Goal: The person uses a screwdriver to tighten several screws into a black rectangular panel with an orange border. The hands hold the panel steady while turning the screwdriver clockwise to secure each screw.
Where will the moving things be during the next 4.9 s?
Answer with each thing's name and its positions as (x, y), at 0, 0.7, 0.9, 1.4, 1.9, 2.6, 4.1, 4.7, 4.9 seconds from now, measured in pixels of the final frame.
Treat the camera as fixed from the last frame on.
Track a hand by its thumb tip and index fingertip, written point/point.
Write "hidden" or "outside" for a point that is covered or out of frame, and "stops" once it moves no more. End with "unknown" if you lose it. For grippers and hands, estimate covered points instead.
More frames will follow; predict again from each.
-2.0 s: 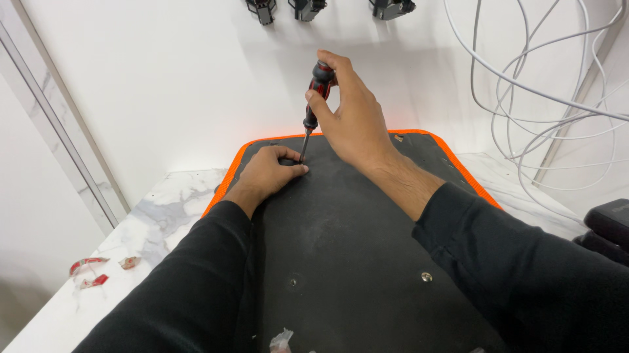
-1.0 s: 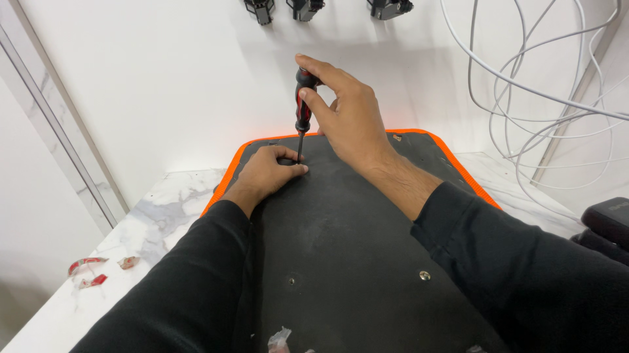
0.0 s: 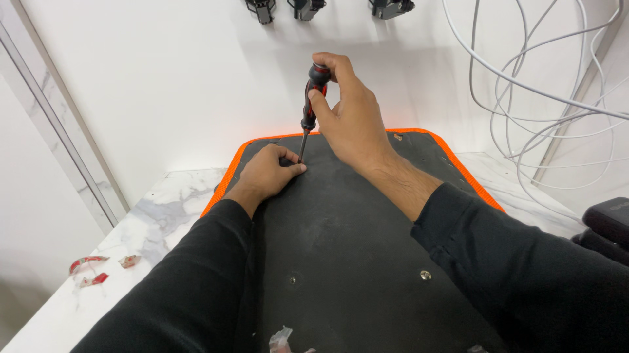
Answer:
left hand: (304, 170)/(296, 166) (305, 168)/(294, 165) (303, 168)/(295, 165) (303, 169)/(283, 141) (271, 149)/(266, 132) (293, 165)/(288, 147) (300, 169)/(302, 160) stops

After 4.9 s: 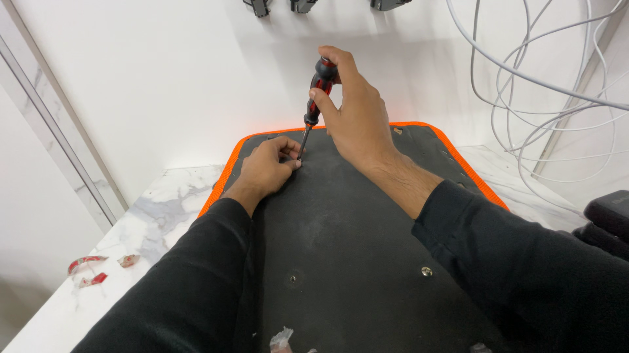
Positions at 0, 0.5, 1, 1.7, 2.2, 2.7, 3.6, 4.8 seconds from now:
right hand: (317, 92)/(326, 47) (316, 95)/(325, 55) (317, 92)/(327, 47) (319, 89)/(318, 46) (310, 90)/(316, 52) stops

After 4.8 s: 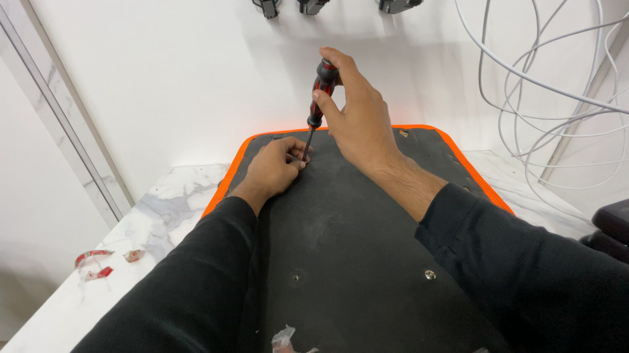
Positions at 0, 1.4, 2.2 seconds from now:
left hand: (302, 165)/(308, 153) (295, 163)/(307, 147) (282, 165)/(301, 150)

